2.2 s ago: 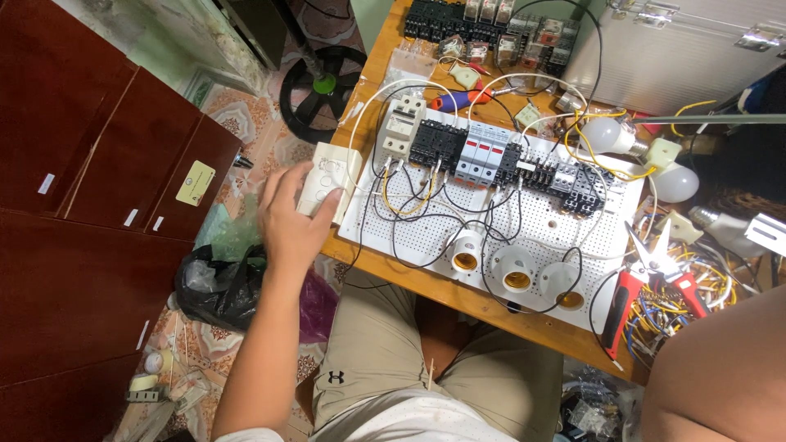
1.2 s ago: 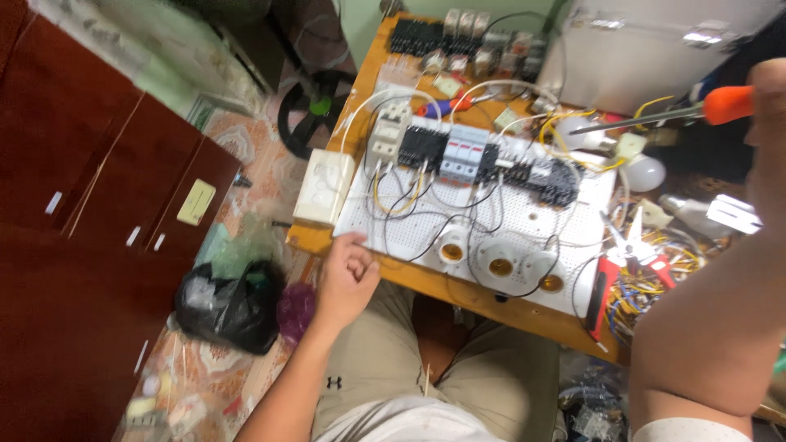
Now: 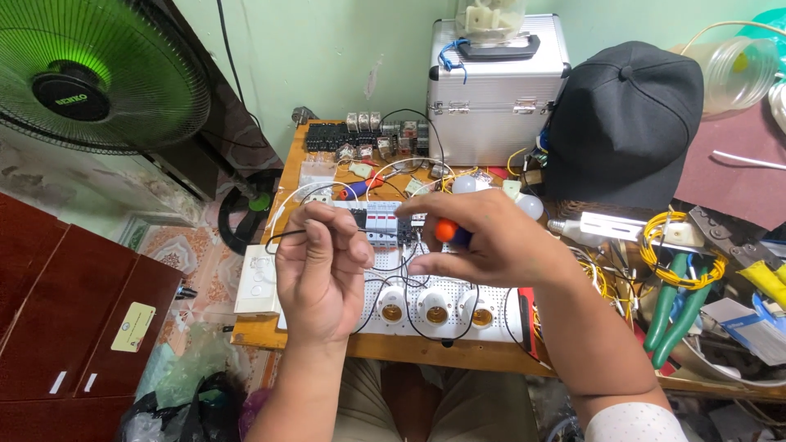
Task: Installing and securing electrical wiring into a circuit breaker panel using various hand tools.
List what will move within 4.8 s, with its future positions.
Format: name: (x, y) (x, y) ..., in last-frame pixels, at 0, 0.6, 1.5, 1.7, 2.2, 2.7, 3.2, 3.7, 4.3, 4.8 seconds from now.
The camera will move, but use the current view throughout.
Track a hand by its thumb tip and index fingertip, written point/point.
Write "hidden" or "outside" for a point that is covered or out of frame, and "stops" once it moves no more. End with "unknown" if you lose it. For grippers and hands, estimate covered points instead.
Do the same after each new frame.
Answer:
orange and blue screwdriver with long shaft: (450, 232) (444, 228) (470, 236) (465, 239) (469, 212) (453, 204) (451, 198) (480, 156) (461, 180) (461, 181)
black wire with white ferrule ends: (322, 230) (302, 268) (330, 376) (326, 376) (324, 311) (292, 278) (299, 229) (348, 255) (402, 293) (402, 304)
left hand: (314, 223)/(329, 216) (348, 219)/(347, 204) (396, 230)/(395, 224) (394, 229)/(394, 223) (400, 226)/(400, 221) (381, 211)/(392, 210) (383, 198)/(389, 193) (431, 161)/(427, 159) (430, 191)/(434, 196) (430, 199)/(429, 205)
right hand: (407, 262)/(398, 217) (414, 233)/(417, 228) (417, 235)/(414, 228) (421, 231)/(416, 227) (425, 215)/(429, 229) (410, 212)/(413, 225) (416, 195)/(417, 204) (447, 166)/(454, 157) (444, 191)/(446, 188) (441, 187)/(447, 187)

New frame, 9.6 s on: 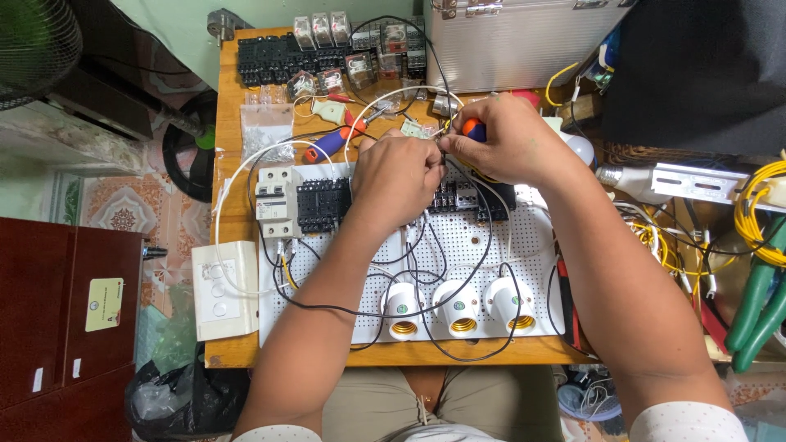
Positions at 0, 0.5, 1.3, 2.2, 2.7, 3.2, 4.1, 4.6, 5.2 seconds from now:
orange and blue screwdriver with long shaft: (474, 129) (472, 141) (465, 152) (467, 153) (575, 110) (544, 165) (500, 173) (478, 161) (468, 164)
black wire with white ferrule ends: (418, 313) (420, 315) (418, 306) (416, 308) (422, 307) (426, 304) (423, 304) (421, 297) (415, 281)
left hand: (434, 169)/(431, 181) (433, 168)/(434, 181) (433, 165)/(437, 154) (434, 167)/(443, 152) (448, 169)/(434, 182) (449, 172)/(443, 177) (440, 167)/(434, 182) (435, 165)/(427, 178) (440, 167)/(435, 186)
right hand: (448, 142)/(453, 144) (456, 159)/(447, 153) (453, 171)/(452, 166) (451, 170)/(452, 168) (510, 116)/(532, 103) (529, 155)/(541, 148) (446, 206)/(473, 183) (459, 178)/(456, 162) (451, 141)/(496, 114)

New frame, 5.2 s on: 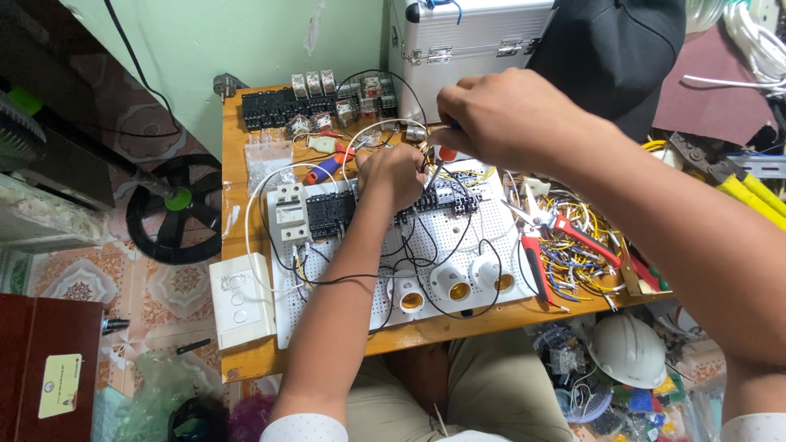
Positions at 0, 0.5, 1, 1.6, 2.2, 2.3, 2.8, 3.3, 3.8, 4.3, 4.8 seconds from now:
orange and blue screwdriver with long shaft: (446, 153) (443, 153) (442, 148) (452, 149) (582, 222) (563, 236) (543, 250) (540, 266) (551, 292) (560, 301) (560, 301)
black wire with white ferrule ends: (411, 270) (415, 270) (412, 270) (411, 272) (400, 265) (398, 264) (383, 240) (347, 293) (316, 254) (318, 221) (298, 180)
left hand: (419, 175)/(418, 188) (414, 176)/(418, 174) (413, 176)/(416, 178) (415, 177)/(419, 178) (428, 163)/(419, 174) (424, 158)/(416, 169) (424, 148)/(415, 158) (428, 244)/(428, 207) (320, 287)/(293, 231) (283, 267)/(277, 240) (249, 228)/(246, 210)
right hand: (433, 137)/(459, 117) (429, 135)/(465, 110) (443, 144)/(455, 108) (448, 135)/(469, 116) (584, 227)/(589, 213) (563, 248)/(565, 235) (531, 257)/(544, 231) (531, 270)/(545, 235) (506, 248)/(513, 217) (391, 223)/(376, 205) (362, 194)/(368, 171)

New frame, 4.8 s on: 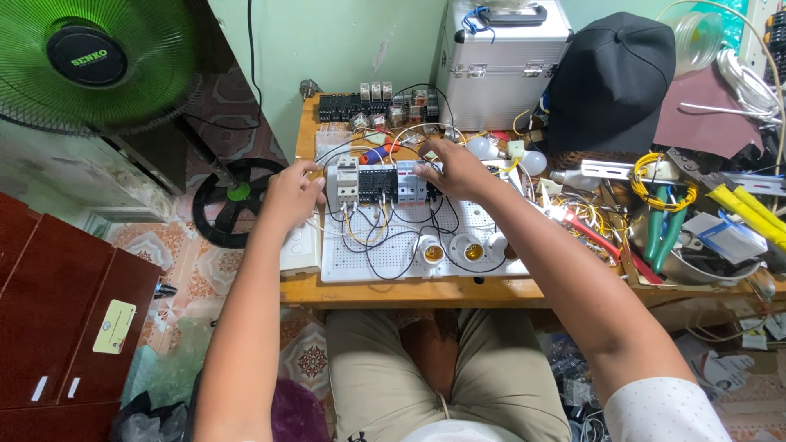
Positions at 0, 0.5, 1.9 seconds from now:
black wire with white ferrule ends: (368, 144) (372, 132) (389, 150)
left hand: (322, 183)/(320, 171) (328, 179)/(326, 166) (341, 184)/(336, 163)
right hand: (412, 168)/(418, 153) (412, 146)/(421, 151) (596, 230)/(591, 229)

